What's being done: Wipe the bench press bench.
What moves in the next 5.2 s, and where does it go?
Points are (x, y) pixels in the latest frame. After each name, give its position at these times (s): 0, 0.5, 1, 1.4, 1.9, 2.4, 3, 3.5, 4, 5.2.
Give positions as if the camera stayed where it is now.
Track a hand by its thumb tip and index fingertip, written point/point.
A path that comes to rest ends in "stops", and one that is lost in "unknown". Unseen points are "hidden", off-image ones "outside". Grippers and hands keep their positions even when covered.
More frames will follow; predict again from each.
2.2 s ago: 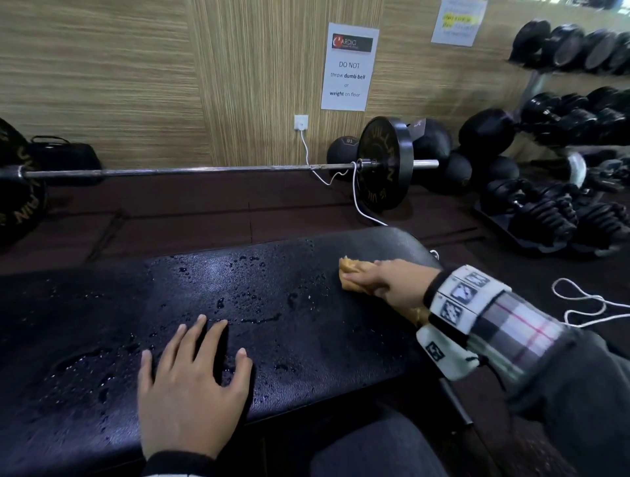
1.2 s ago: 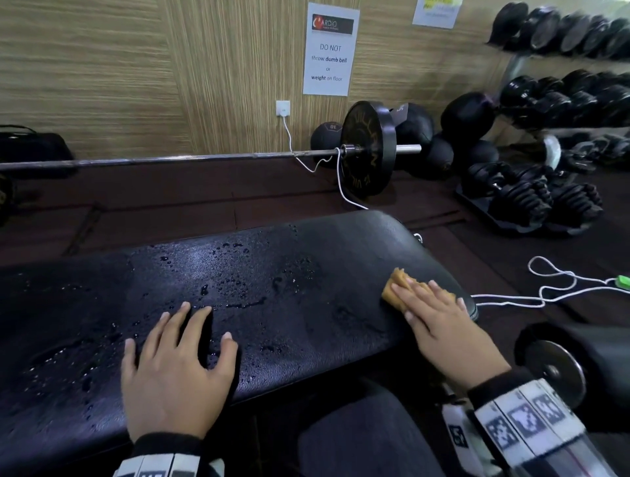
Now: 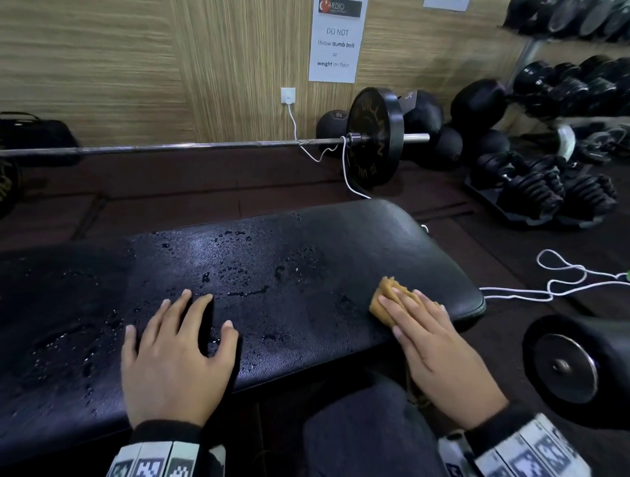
tan cleaning cloth: (388, 299) (312, 297) (354, 282) (333, 337) (295, 309) (340, 262) (317, 277) (275, 294) (269, 258) (289, 235)
left hand: (228, 330)/(210, 304) (228, 330)/(212, 304) (228, 328)/(211, 304) (228, 329)/(210, 304) (228, 330)/(210, 304) (228, 328)/(212, 303) (226, 329)/(212, 306) (225, 329)/(211, 307) (224, 329)/(213, 308) (164, 351)/(150, 323)
right hand: (398, 330)/(380, 300) (322, 334)/(305, 314) (357, 315)/(341, 300) (373, 372)/(321, 342) (318, 347)/(286, 322) (351, 282)/(332, 252) (336, 293)/(301, 274) (298, 303)/(259, 294) (286, 273)/(255, 252) (302, 244)/(277, 225)

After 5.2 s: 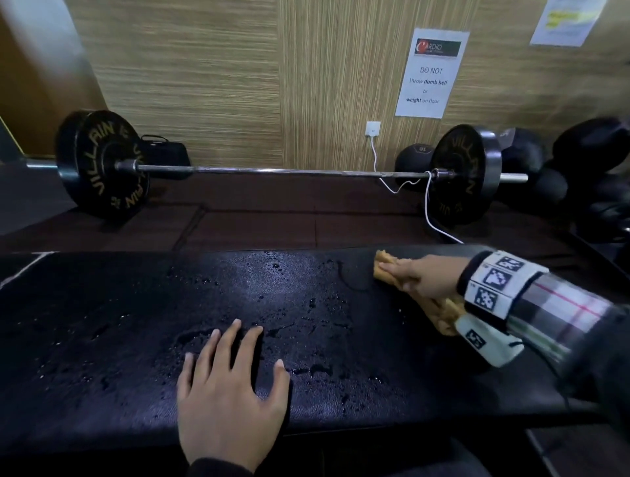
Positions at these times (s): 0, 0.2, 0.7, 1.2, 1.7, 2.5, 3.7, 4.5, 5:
tan cleaning cloth: (392, 272) (376, 249) (393, 267) (342, 279) (352, 248) (314, 255) (352, 283) (368, 313) (374, 372)
left hand: (280, 370)/(264, 339) (281, 370)/(266, 338) (279, 370)/(265, 337) (279, 372)/(263, 342) (199, 363)/(191, 335) (199, 363)/(190, 335) (196, 363)/(186, 333) stops
right hand: (406, 285)/(379, 260) (385, 258)/(372, 244) (405, 280)/(379, 258) (362, 295)/(331, 274) (362, 256)/(349, 249) (329, 264)/(311, 255) (373, 296)/(339, 276) (390, 340)/(355, 301) (402, 413)/(357, 362)

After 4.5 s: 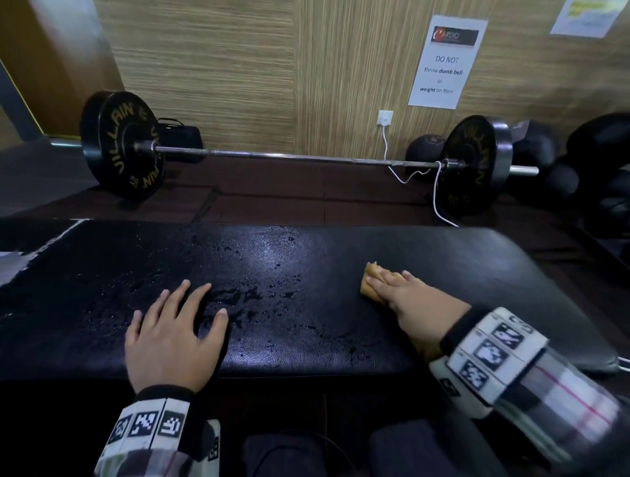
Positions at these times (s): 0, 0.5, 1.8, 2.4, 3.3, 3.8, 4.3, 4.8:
tan cleaning cloth: (375, 282) (379, 329) (313, 285) (324, 309) (275, 293) (322, 280) (251, 296) (242, 267)
left hand: (222, 314)/(210, 289) (221, 313)/(209, 289) (116, 309)/(127, 280) (117, 310)/(126, 283) (116, 310)/(122, 283) stops
right hand: (394, 306)/(363, 271) (402, 364)/(364, 321) (302, 307)/(311, 287) (321, 337)/(324, 308) (267, 323)/(271, 304) (328, 299)/(317, 264) (269, 312)/(240, 286) (255, 286)/(235, 258)

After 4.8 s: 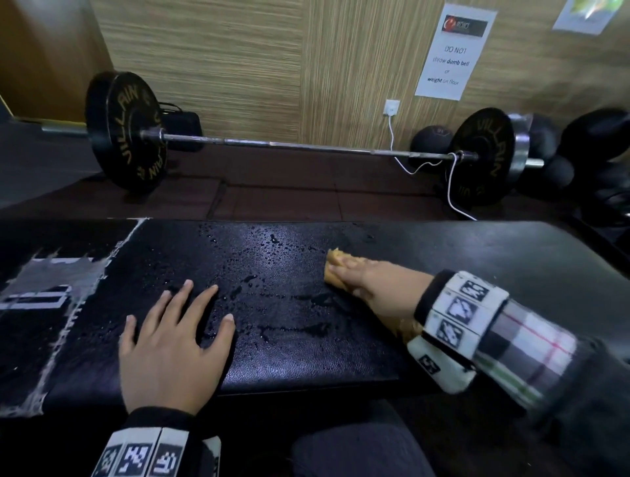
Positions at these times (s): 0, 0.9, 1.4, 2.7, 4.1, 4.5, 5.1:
tan cleaning cloth: (339, 269) (365, 288) (337, 222) (341, 222) (301, 229) (268, 259) (266, 258)
left hand: (230, 320)/(217, 291) (229, 319)/(217, 292) (229, 320)/(218, 294) (228, 320)/(217, 294) (180, 323)/(175, 299) stops
right hand: (356, 287)/(328, 258) (388, 306)/(359, 269) (350, 233)/(337, 222) (356, 233)/(336, 216) (320, 239)/(290, 226) (299, 267)/(258, 260) (293, 266)/(254, 255)

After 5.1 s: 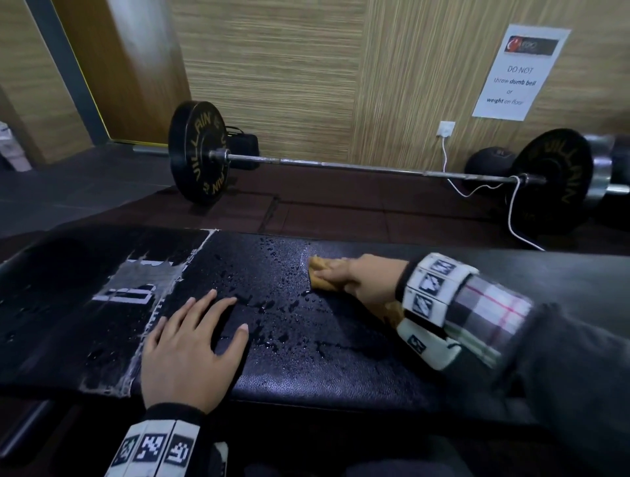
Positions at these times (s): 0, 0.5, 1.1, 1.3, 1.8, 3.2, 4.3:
tan cleaning cloth: (323, 274) (355, 270) (410, 306) (364, 321) (403, 322) (337, 330) (297, 354)
left hand: (244, 329)/(237, 306) (245, 330)/(236, 304) (244, 328)/(235, 302) (244, 329)/(234, 303) (244, 330)/(234, 303) (237, 328)/(232, 302) (206, 321)/(194, 297)
right hand: (349, 284)/(311, 270) (375, 291)/(352, 271) (419, 335)/(402, 291) (382, 359)/(351, 310) (417, 360)/(392, 309) (338, 359)/(334, 335) (312, 390)/(296, 357)

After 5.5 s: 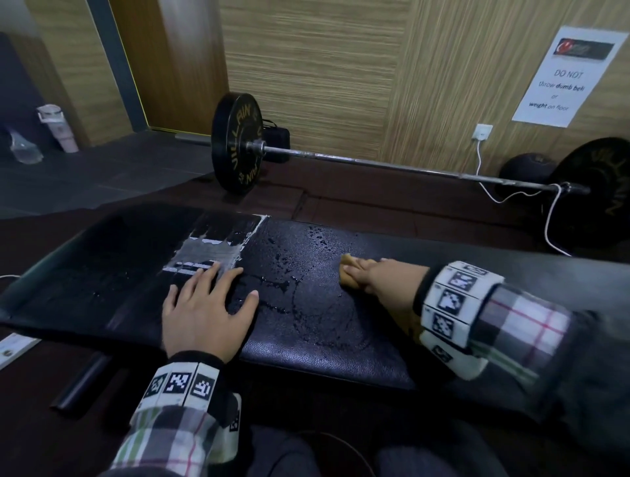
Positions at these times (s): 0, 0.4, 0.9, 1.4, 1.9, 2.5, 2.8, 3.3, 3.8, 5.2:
tan cleaning cloth: (351, 273) (318, 343) (291, 324) (337, 295) (336, 228) (315, 226) (329, 252) (335, 230) (325, 233) (297, 236)
left hand: (254, 294)/(241, 273) (253, 295)/(241, 273) (253, 295)/(240, 273) (251, 295)/(240, 274) (252, 294)/(241, 275) (251, 293)/(240, 276) (251, 294)/(240, 275) (252, 293)/(238, 268) (202, 295)/(201, 270) (202, 296)/(199, 275)
right hand: (365, 289)/(339, 261) (364, 356)/(304, 346) (330, 334)/(279, 326) (370, 301)/(325, 292) (343, 234)/(328, 228) (321, 232)/(311, 223) (349, 265)/(322, 246) (346, 248)/(333, 229) (335, 240)/(324, 228) (311, 245)/(285, 235)

